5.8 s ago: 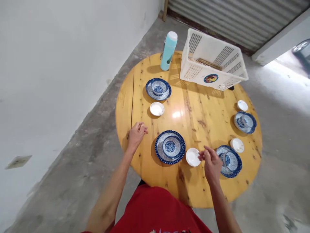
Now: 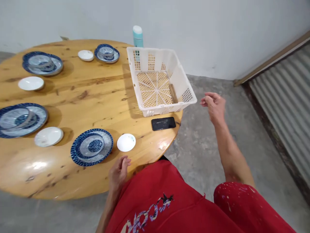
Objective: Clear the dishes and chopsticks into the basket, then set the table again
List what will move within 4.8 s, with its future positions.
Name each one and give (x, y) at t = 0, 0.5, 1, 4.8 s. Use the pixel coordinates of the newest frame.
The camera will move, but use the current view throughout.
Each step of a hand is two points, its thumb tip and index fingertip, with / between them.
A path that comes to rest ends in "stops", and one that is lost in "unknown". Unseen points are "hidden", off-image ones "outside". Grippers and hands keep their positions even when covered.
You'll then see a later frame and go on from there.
bundle of wooden chopsticks: (173, 94) (173, 94) hidden (136, 131)
left hand: (126, 159)/(128, 158) (119, 163)/(121, 163) (125, 154)/(126, 154) (146, 130)/(145, 135)
right hand: (206, 98)/(204, 95) (175, 93)/(177, 94) unknown

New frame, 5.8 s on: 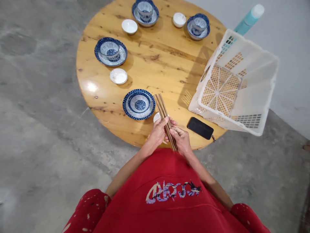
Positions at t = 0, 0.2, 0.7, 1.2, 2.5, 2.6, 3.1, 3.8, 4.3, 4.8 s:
bundle of wooden chopsticks: (166, 122) (166, 122) (166, 122) (160, 124) (155, 125) (154, 125) (154, 126) (148, 130) stops
pair of wooden chopsticks: hidden hidden hidden hidden (170, 112) (170, 112) (168, 108) (162, 118) (160, 119) (160, 121)
right hand: (170, 130)/(168, 130) (170, 130)/(168, 132) (169, 132)/(168, 133) (165, 133)/(165, 135) (166, 121)/(165, 121) (167, 119)/(166, 120) (164, 118)/(162, 118) (159, 119)/(161, 122) (158, 122)/(157, 124) (159, 122)/(158, 124)

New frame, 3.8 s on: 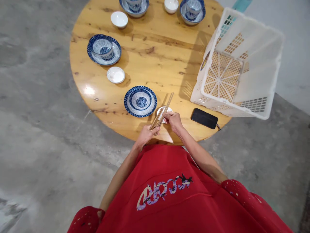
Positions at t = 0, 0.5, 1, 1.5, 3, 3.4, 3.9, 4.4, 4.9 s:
bundle of wooden chopsticks: (153, 126) (153, 127) (152, 127) (146, 127) (158, 133) (155, 142) (103, 166) (56, 173) (41, 132)
pair of wooden chopsticks: hidden hidden hidden hidden hidden hidden (111, 156) (71, 125) (80, 95)
left hand: (159, 128)/(158, 132) (159, 129)/(158, 133) (158, 128)/(157, 133) (154, 124)/(154, 128) (166, 128)/(165, 138) (163, 136)/(165, 143) (110, 164)/(117, 167) (60, 167)/(74, 167) (47, 126)/(60, 130)
right hand: (163, 114)/(165, 117) (162, 117)/(161, 119) (163, 117)/(162, 119) (161, 117)/(161, 118) (162, 122)/(166, 130) (158, 130)/(164, 136) (108, 150)/(114, 150) (65, 122)/(76, 118) (76, 95)/(83, 95)

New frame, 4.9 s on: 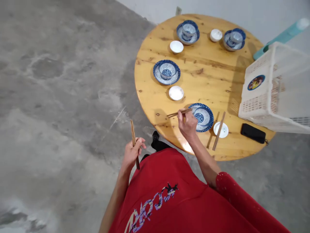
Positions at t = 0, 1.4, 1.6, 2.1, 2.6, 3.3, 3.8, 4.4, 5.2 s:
bundle of wooden chopsticks: (135, 144) (138, 93) (146, 94) (156, 93) (157, 93) (157, 96) (158, 95) (155, 92) (150, 84)
pair of wooden chopsticks: (180, 113) (163, 98) (167, 96) (174, 94) stops
left hand: (142, 139)/(144, 142) (142, 97)/(139, 103) (149, 98)/(148, 103) (159, 98)/(155, 102) (160, 97)/(157, 101) (160, 98)/(156, 103) (160, 97)/(156, 102) (159, 93)/(156, 99) (155, 85)/(154, 90)
right hand: (180, 113)/(178, 112) (170, 89)/(169, 95) (173, 88)/(173, 92) (178, 90)/(177, 89) (176, 91)/(174, 92) (174, 88)/(174, 95) stops

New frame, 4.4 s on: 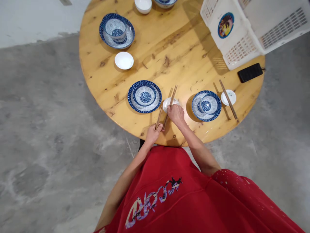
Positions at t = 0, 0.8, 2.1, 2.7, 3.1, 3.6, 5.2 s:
bundle of wooden chopsticks: (157, 126) (149, 125) (153, 134) (139, 128) (67, 156) (34, 164) (81, 62)
pair of wooden chopsticks: hidden hidden hidden (152, 130) (108, 117) (100, 115) (106, 56)
left hand: (163, 124)/(163, 129) (155, 123)/(156, 125) (156, 129)/(159, 130) (144, 128)/(148, 128) (67, 153)/(75, 148) (33, 160)/(45, 156) (82, 66)/(83, 74)
right hand: (168, 107)/(170, 110) (170, 107)/(173, 111) (154, 122)/(160, 127) (154, 121)/(159, 129) (106, 118)/(108, 120) (99, 118)/(104, 117) (107, 51)/(106, 58)

